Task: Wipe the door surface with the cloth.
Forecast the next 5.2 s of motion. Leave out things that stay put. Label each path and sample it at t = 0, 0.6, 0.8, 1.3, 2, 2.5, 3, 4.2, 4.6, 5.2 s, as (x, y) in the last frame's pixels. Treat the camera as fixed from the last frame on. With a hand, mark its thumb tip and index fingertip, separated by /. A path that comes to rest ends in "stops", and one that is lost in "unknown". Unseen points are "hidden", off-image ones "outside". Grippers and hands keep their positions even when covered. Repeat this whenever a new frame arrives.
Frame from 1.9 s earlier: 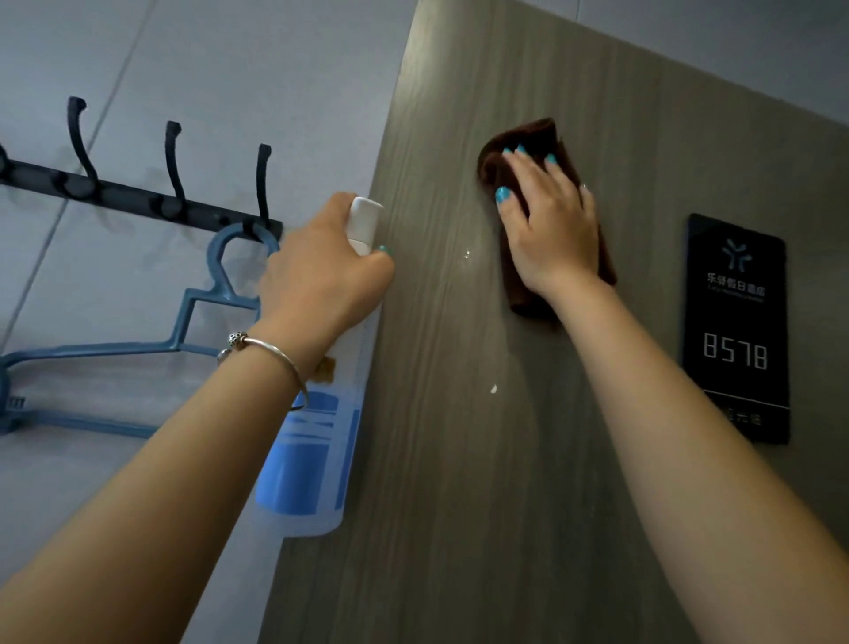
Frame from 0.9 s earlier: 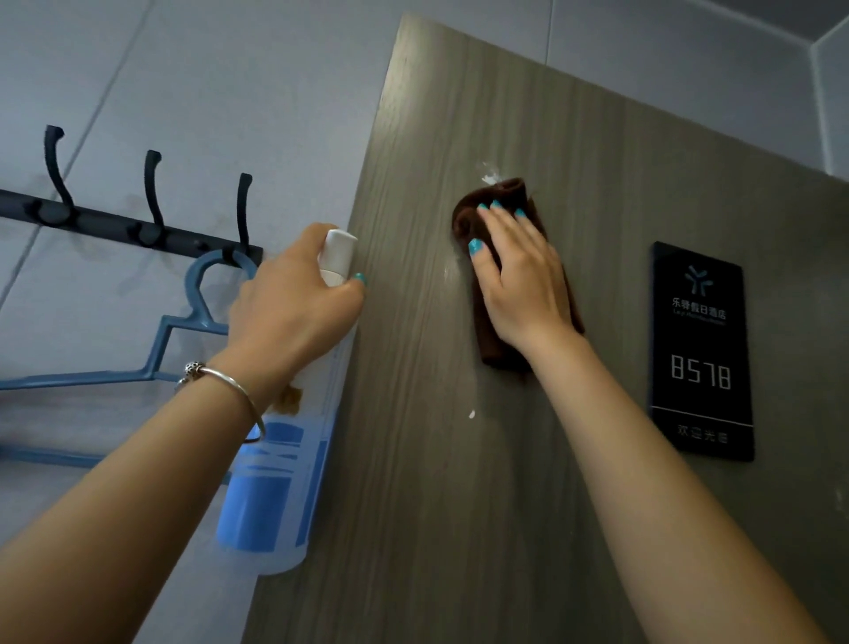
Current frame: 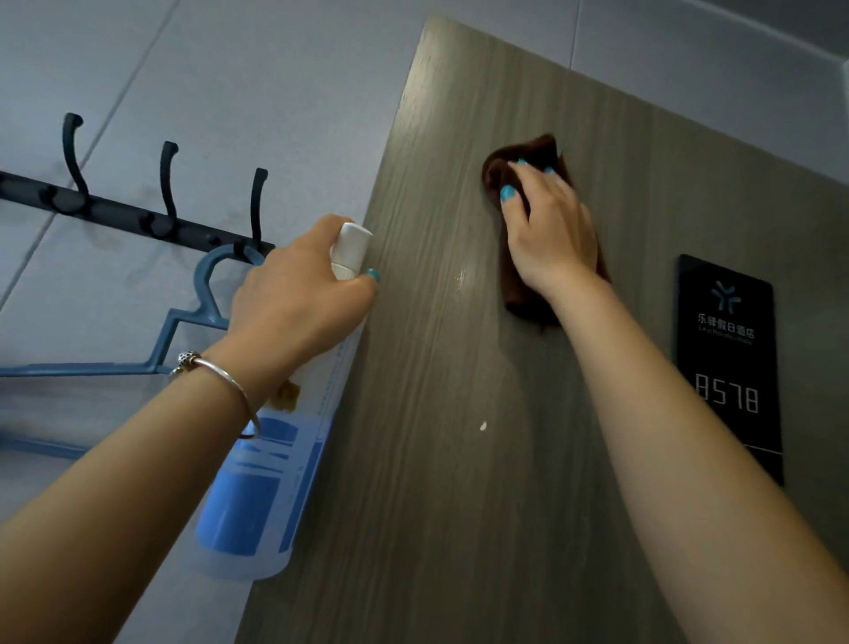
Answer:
clear spray bottle with blue label: (287, 413) (282, 418) (246, 470) outside outside (331, 629) outside outside outside (243, 611)
brown cloth: (544, 230) (546, 260) (556, 317) (594, 429) (593, 430) (524, 519) (512, 483) (506, 560) (504, 573) (495, 613)
left hand: (377, 267)/(360, 231) (356, 266)/(347, 232) (354, 299)/(355, 255) (451, 457)/(449, 395) (491, 485)/(489, 416) (424, 435)/(420, 369) (343, 429)/(336, 357) (341, 426)/(335, 355) (337, 416)/(330, 343) (347, 408)/(339, 341)
right hand: (511, 188)/(515, 159) (513, 224)/(520, 189) (520, 284)/(529, 246) (559, 396)/(569, 351) (560, 398)/(568, 355) (477, 492)/(483, 436) (469, 451)/(474, 400) (472, 515)/(475, 461) (469, 533)/(477, 474) (459, 565)/(469, 490)

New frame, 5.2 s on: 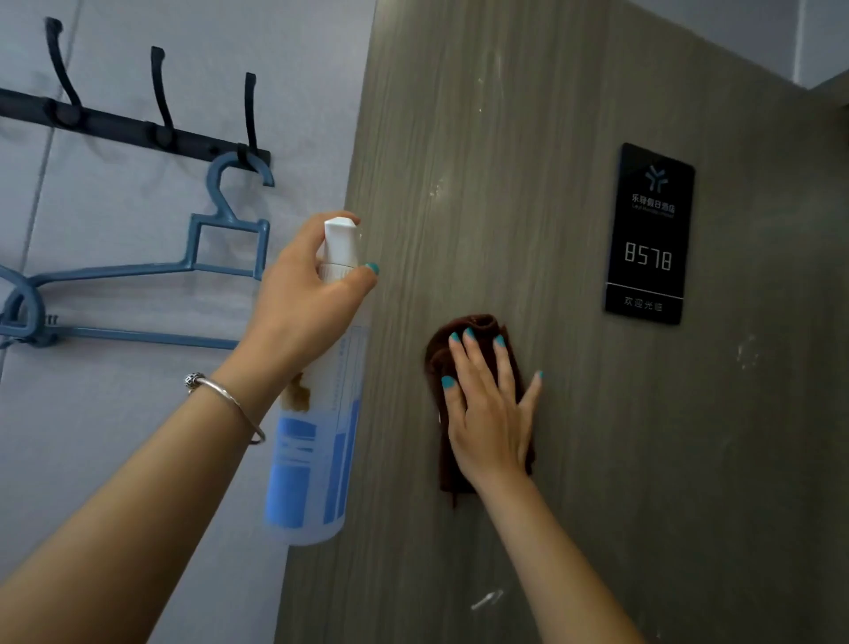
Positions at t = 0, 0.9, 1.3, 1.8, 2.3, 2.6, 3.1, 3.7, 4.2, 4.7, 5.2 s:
clear spray bottle with blue label: (322, 389) (353, 421) (396, 394) (406, 379) (340, 377) (336, 373) (354, 345) (376, 284) stops
brown cloth: (478, 404) (459, 451) (566, 316) (533, 407) (519, 343) (545, 332) (506, 262) (504, 163) (508, 142) (505, 110) (528, 125)
left hand: (372, 261)/(360, 215) (401, 308)/(390, 266) (438, 286)/(427, 249) (437, 292)/(436, 256) (385, 273)/(383, 234) (370, 266)/(367, 227) (395, 237)/(392, 199) (414, 176)/(415, 140) stops
right hand: (452, 377)/(456, 334) (421, 436)/(427, 392) (539, 299)/(542, 263) (498, 400)/(491, 360) (478, 324)/(494, 284) (517, 304)/(532, 271) (471, 229)/(479, 194) (472, 128)/(480, 93) (478, 99)/(483, 70) (473, 64)/(479, 35) (512, 71)/(525, 50)

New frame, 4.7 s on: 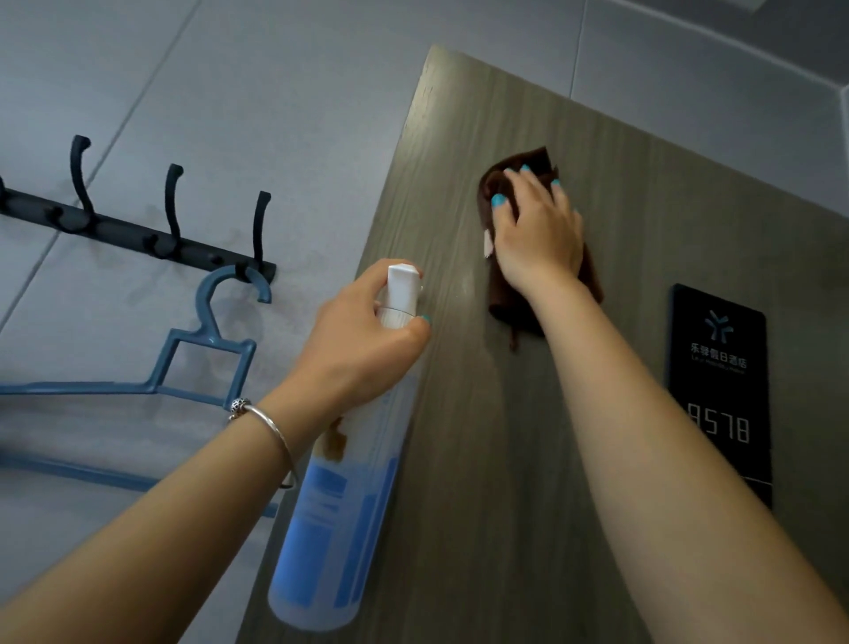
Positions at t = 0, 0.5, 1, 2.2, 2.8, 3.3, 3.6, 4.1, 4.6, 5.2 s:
clear spray bottle with blue label: (357, 447) (358, 450) (352, 444) (313, 472) (253, 532) (260, 607) (248, 643) (251, 633) outside outside
brown cloth: (536, 242) (561, 258) (544, 228) (555, 321) (508, 331) (496, 386) (407, 388) (613, 480) (378, 513) (609, 594)
left hand: (425, 316)/(427, 277) (423, 314)/(424, 276) (424, 312)/(428, 274) (390, 334)/(391, 293) (352, 371)/(354, 326) (343, 422)/(344, 372) (338, 449)/(341, 389) (345, 452)/(348, 398) (300, 493)/(307, 431) (290, 531)/(289, 465)
right hand: (500, 196)/(509, 168) (545, 204)/(559, 184) (512, 185)/(520, 158) (533, 273)/(562, 245) (472, 294)/(482, 259) (475, 353)/(502, 314) (360, 368)/(366, 314) (589, 440)/(612, 399) (321, 508)/(331, 439) (585, 545)/(615, 501)

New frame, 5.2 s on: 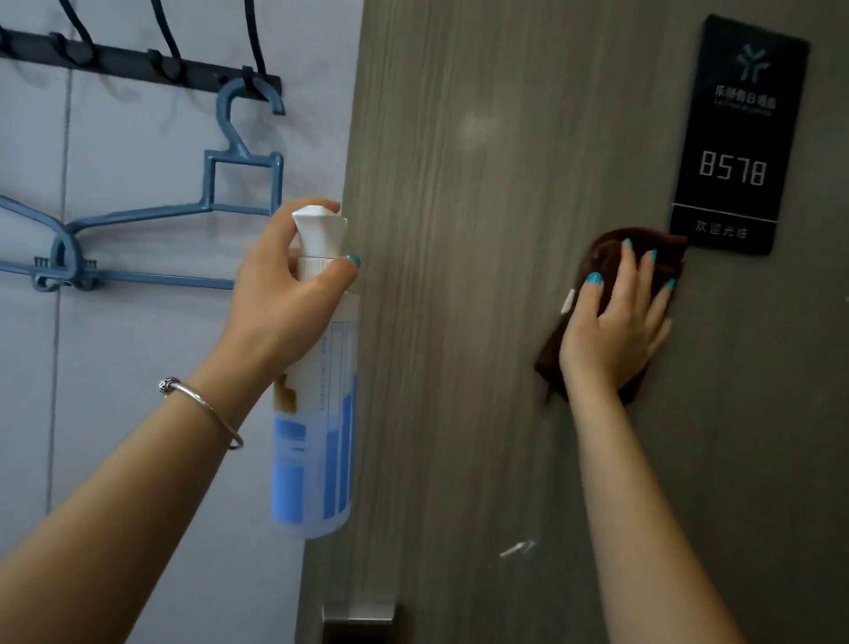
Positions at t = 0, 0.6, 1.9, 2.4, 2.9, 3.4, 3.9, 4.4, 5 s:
clear spray bottle with blue label: (316, 380) (251, 418) (366, 631) (636, 540) (679, 445) (648, 437) (671, 455) (648, 490) (797, 516)
brown cloth: (613, 316) (409, 374) (574, 482) (657, 422) (681, 340) (724, 341) (747, 380) (627, 446) (825, 405)
left hand: (349, 254)/(337, 206) (293, 293)/(282, 240) (400, 485)/(392, 433) (634, 417)/(633, 371) (694, 329)/(701, 282) (661, 322)/(662, 280) (682, 343)/(674, 297) (654, 368)/(638, 320) (797, 402)/(780, 354)
right hand: (594, 281)/(624, 247) (372, 364)/(374, 318) (543, 462)/(553, 423) (621, 408)/(626, 368) (651, 327)/(652, 285) (699, 312)/(718, 279) (714, 364)/(716, 326) (588, 430)/(594, 389) (788, 391)/(781, 355)

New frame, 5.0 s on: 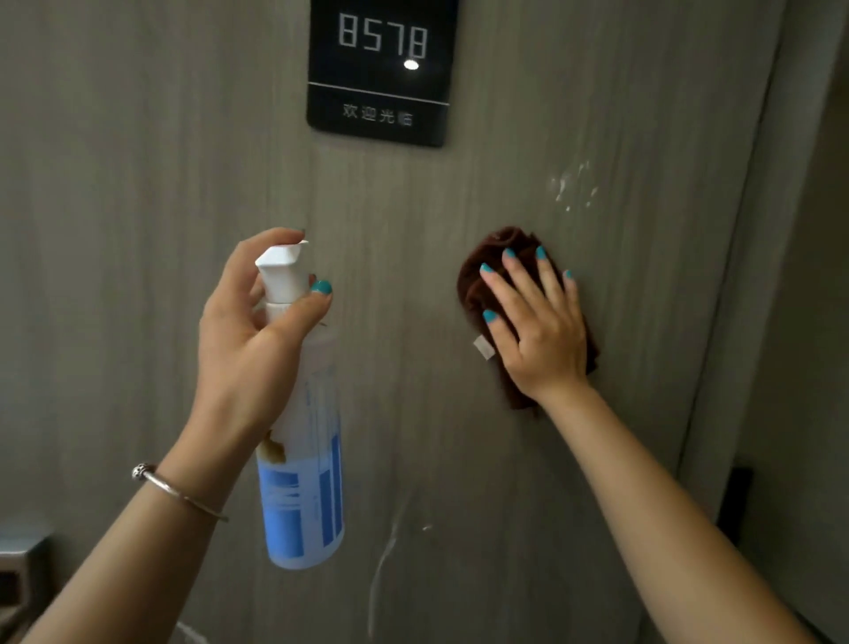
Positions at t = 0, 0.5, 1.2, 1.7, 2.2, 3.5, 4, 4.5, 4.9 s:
clear spray bottle with blue label: (299, 418) (481, 379) (472, 355) (456, 329) (485, 355) (466, 373) (466, 384) (435, 415) (317, 486)
brown cloth: (527, 319) (550, 319) (566, 200) (583, 151) (568, 288) (557, 325) (547, 376) (550, 277) (511, 384)
left hand: (322, 293)/(306, 238) (497, 268)/(487, 228) (492, 244)/(489, 202) (493, 211)/(485, 170) (513, 235)/(516, 191) (497, 247)/(497, 203) (497, 267)/(492, 225) (452, 301)/(442, 257) (335, 355)/(317, 312)
right hand: (491, 305)/(489, 266) (512, 312)/(515, 264) (532, 185)/(542, 136) (551, 131)/(570, 78) (536, 267)/(555, 221) (531, 300)/(550, 260) (521, 354)/(542, 316) (523, 256)/(542, 218) (487, 359)/(507, 320)

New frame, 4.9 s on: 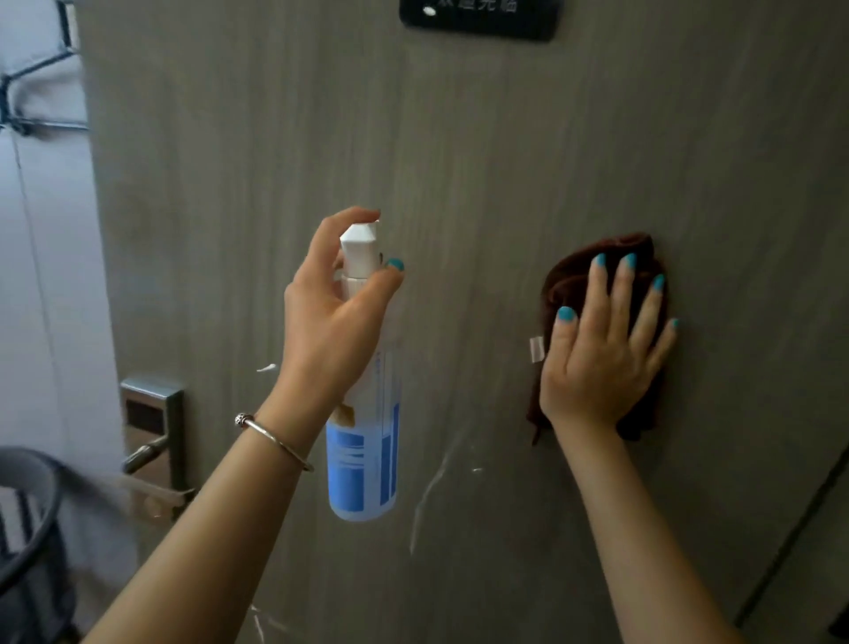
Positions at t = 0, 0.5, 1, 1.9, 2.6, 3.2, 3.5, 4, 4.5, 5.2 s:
clear spray bottle with blue label: (365, 386) (134, 382) (89, 443) (65, 456) (90, 489) (154, 522) (161, 511) (153, 510) (152, 512) (178, 487)
brown cloth: (601, 339) (401, 355) (288, 384) (266, 416) (286, 389) (297, 388) (290, 426) (301, 429) (302, 426) (320, 464)
left hand: (399, 264)/(386, 216) (191, 297)/(182, 246) (152, 363)/(143, 317) (109, 365)/(95, 324) (137, 397)/(129, 365) (149, 451)/(140, 437) (155, 445)/(150, 429) (143, 444)/(145, 423) (142, 445)/(142, 428) (174, 450)/(176, 420)
right hand: (576, 305)/(611, 264) (389, 330)/(425, 301) (265, 372)/(272, 337) (240, 406)/(247, 373) (268, 377)/(283, 350) (262, 377)/(270, 337) (257, 414)/(267, 378) (270, 415)/(280, 379) (268, 406)/(281, 372) (291, 454)/(321, 414)

